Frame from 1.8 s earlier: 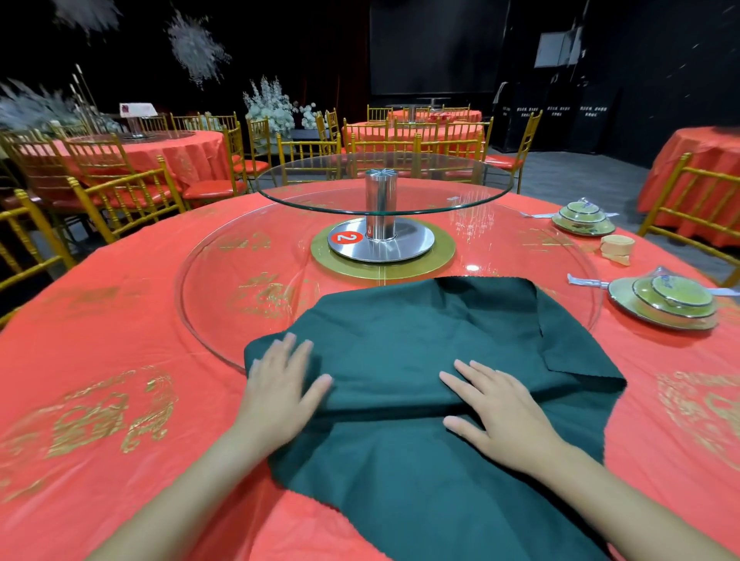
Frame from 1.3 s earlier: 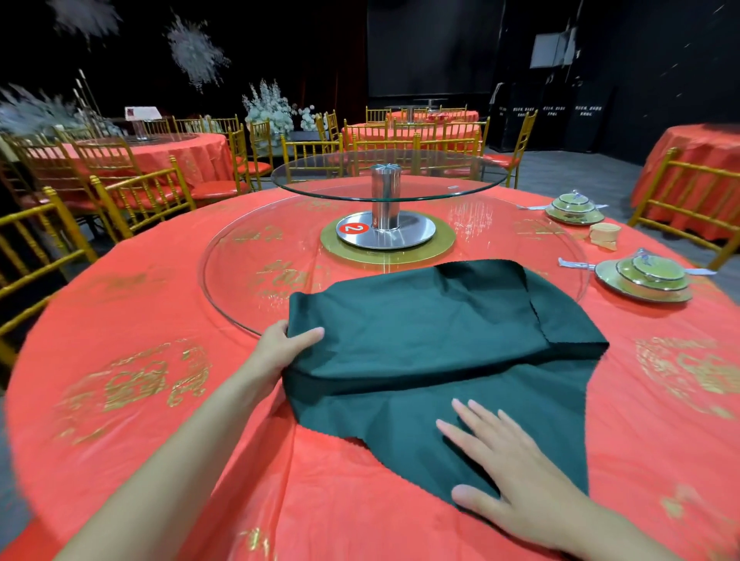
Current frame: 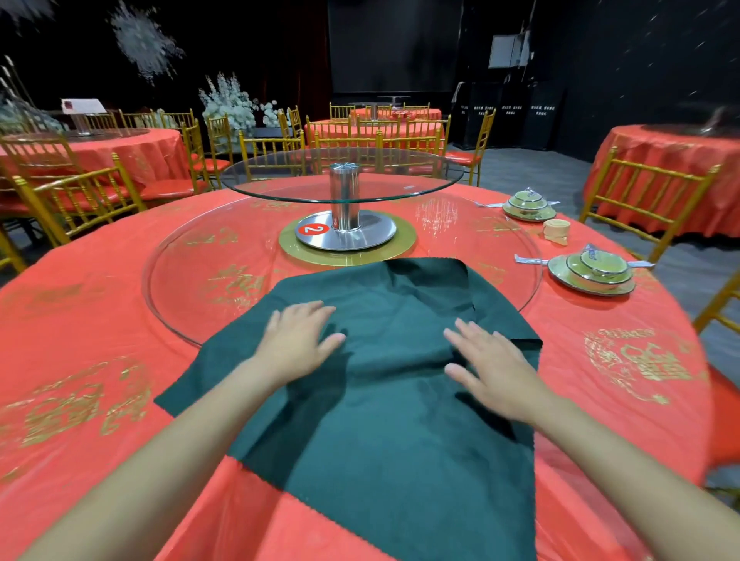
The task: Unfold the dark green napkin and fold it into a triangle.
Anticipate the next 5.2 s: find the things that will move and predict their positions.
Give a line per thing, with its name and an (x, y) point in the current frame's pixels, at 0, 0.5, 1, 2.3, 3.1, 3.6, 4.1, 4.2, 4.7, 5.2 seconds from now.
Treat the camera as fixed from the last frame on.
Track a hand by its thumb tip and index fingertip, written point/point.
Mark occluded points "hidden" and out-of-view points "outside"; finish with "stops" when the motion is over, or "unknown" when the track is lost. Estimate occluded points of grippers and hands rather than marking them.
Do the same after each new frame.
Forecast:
dark green napkin: (387, 382) (395, 369) (379, 361) (375, 341) (383, 352) (377, 329) (371, 333) (371, 332) (376, 325) (381, 339)
left hand: (344, 334)/(332, 306) (371, 343)/(365, 320) (315, 262)/(292, 260) (348, 298)/(342, 274) (339, 274)/(317, 269) (337, 264)/(346, 257) (329, 274)/(319, 257) (324, 269)/(307, 254) (341, 248)/(354, 232) (372, 323)/(364, 296)
right hand: (445, 366)/(443, 328) (505, 302)/(505, 291) (423, 262)/(434, 244) (391, 277)/(400, 266) (445, 305)/(454, 285) (423, 305)/(426, 288) (420, 309)/(420, 287) (418, 309)/(418, 286) (410, 330)/(414, 332) (413, 312)/(419, 293)

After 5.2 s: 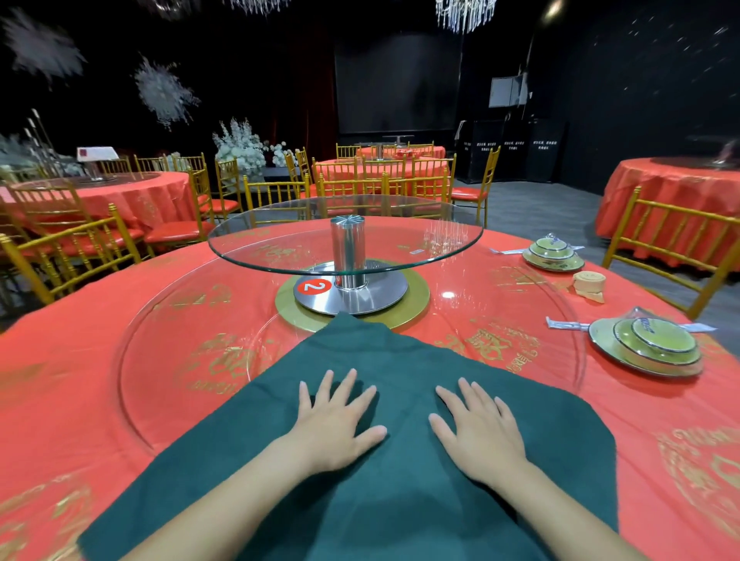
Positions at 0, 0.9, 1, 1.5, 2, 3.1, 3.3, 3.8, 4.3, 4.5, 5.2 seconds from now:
dark green napkin: (393, 445) (397, 513) (389, 524) outside outside outside outside (354, 520) (347, 520) (344, 519) (347, 529)
left hand: (382, 425)/(371, 382) outside/(343, 552) outside outside outside outside outside (239, 515)/(175, 560) (226, 497)/(167, 537) (224, 496)/(172, 533) outside
right hand: (433, 410)/(438, 379) (533, 481)/(552, 431) (504, 545)/(511, 468) outside outside (512, 453)/(488, 466) (437, 393)/(445, 412) (363, 367)/(369, 376) (350, 362)/(364, 364) (347, 364)/(371, 358) outside/(467, 559)

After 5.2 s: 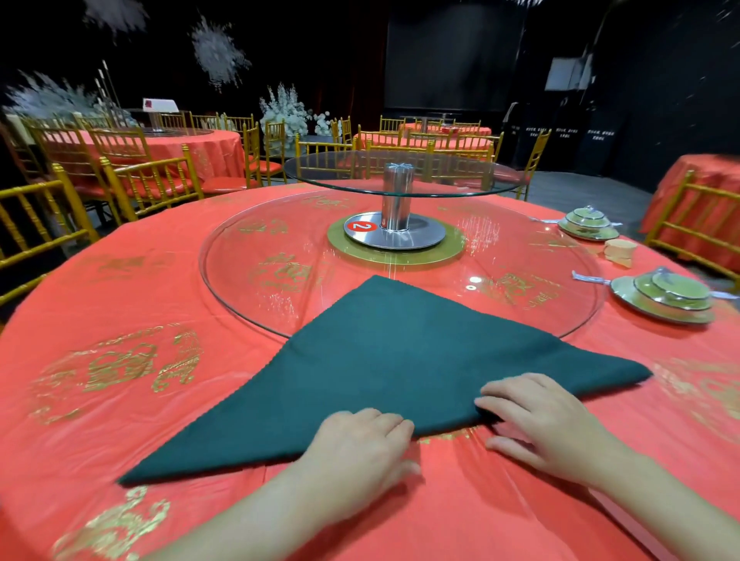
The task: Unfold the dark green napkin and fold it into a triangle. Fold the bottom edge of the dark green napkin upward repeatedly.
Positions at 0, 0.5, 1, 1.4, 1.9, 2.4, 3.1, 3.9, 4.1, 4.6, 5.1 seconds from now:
dark green napkin: (393, 364) (408, 366) (459, 392) (442, 409) (440, 391) (443, 411) (437, 409) (441, 396) (450, 405) stops
left hand: (416, 465)/(393, 442) (382, 443)/(361, 449) (353, 475)/(374, 463) (341, 499)/(353, 459) (439, 461)/(428, 408) (398, 443)/(384, 399) (283, 434)/(281, 392) (458, 442)/(432, 395) (460, 444)/(432, 396) (459, 444)/(432, 396) (483, 461)/(434, 395)
right hand: (483, 431)/(481, 399) (530, 422)/(515, 411) (634, 499)/(609, 464) (612, 524)/(596, 496) (438, 433)/(450, 398) (502, 444)/(511, 404) (534, 446)/(544, 408) (486, 433)/(501, 391) (531, 439)/(538, 395) (649, 464)/(647, 422) (713, 457)/(724, 423)

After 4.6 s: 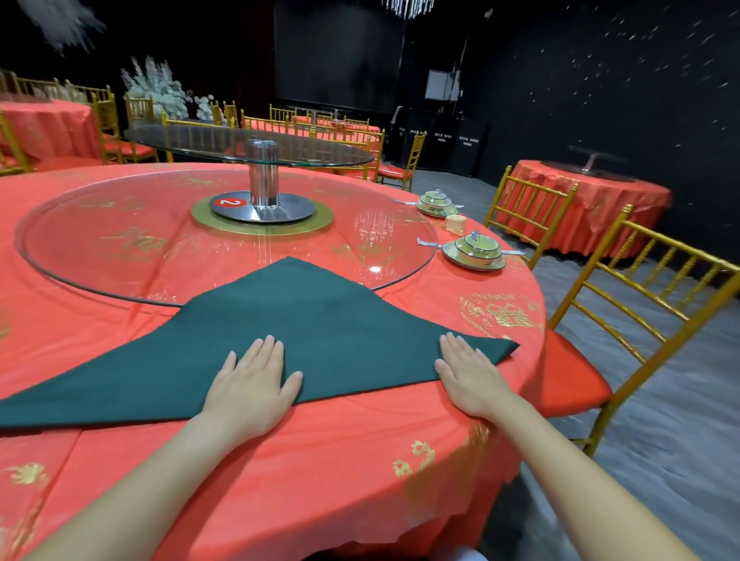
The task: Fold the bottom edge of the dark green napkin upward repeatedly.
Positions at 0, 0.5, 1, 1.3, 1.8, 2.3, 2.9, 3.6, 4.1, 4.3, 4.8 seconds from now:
dark green napkin: (295, 339) (294, 339) (295, 337) (286, 342) (272, 338) (261, 353) (265, 344) (265, 342) (272, 342) (274, 343) (280, 349)
left hand: (296, 367)/(278, 335) (313, 374)/(278, 333) (309, 376)/(277, 334) (264, 376)/(251, 337) (223, 422)/(218, 405) (130, 426)/(129, 434) (233, 421)/(251, 370) (281, 440)/(281, 373) (274, 445)/(282, 375) (325, 440)/(319, 368) (420, 429)/(399, 369)
right hand: (440, 359)/(444, 334) (479, 348)/(490, 327) (330, 363)/(343, 334) (350, 363)/(360, 334) (313, 389)/(321, 380) (343, 403)/(348, 405) (337, 369)/(362, 376) (277, 409)/(293, 356) (421, 380)/(420, 371) (428, 380)/(441, 383) (466, 371)/(485, 377)

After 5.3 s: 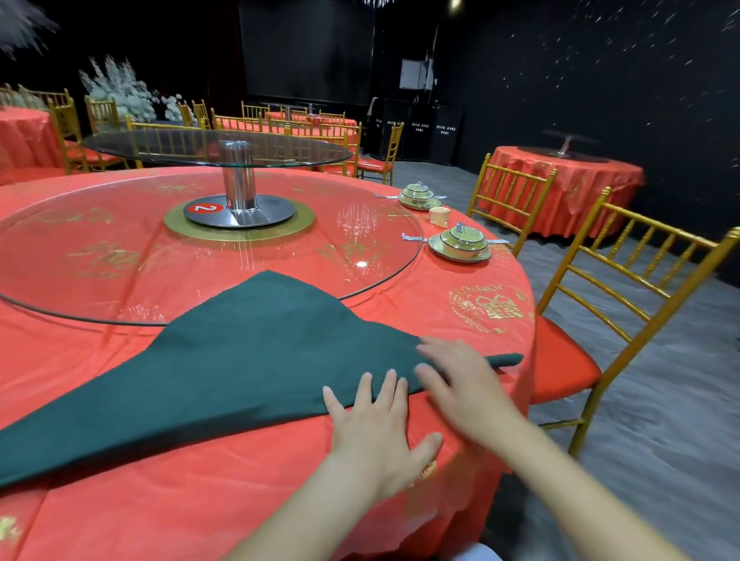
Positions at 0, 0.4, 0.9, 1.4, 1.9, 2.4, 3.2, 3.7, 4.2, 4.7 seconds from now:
dark green napkin: (266, 362) (266, 360) (263, 361) (261, 360) (266, 357) (263, 358) (262, 360) (256, 364) (254, 362) (246, 359)
left hand: (436, 431)/(408, 371) (434, 431)/(400, 373) (433, 431)/(401, 373) (433, 431)/(400, 374) (461, 420)/(428, 369) (477, 423)/(438, 370) (477, 426)/(438, 368) (409, 422)/(383, 366) (208, 416)/(211, 412) (145, 429)/(90, 456)
right hand: (412, 374)/(413, 351) (431, 409)/(423, 363) (475, 393)/(470, 357) (469, 380)/(462, 355) (490, 341)/(507, 362) (467, 357)/(473, 355) (504, 386)/(491, 352) (437, 395)/(422, 357) (340, 385)/(341, 366) (255, 394)/(277, 396)

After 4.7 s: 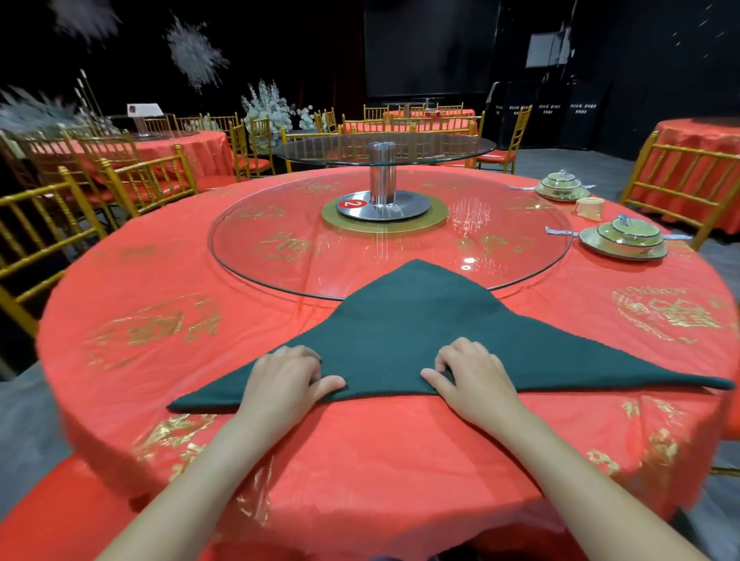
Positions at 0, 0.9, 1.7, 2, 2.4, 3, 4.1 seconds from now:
dark green napkin: (416, 335) (415, 336) (414, 337) (421, 335) (426, 338) (425, 339) (426, 349)
left hand: (344, 380)/(305, 393) (328, 441)/(309, 372) (280, 423)/(279, 373) (409, 403)/(415, 369) (403, 369)/(397, 371) (397, 374)/(388, 372) (319, 385)/(319, 376)
right hand: (422, 367)/(440, 372) (423, 369)/(442, 378) (435, 371)/(453, 379) (435, 369)/(449, 365) (463, 370)/(471, 371) (469, 376)/(483, 372) (518, 384)/(532, 386)

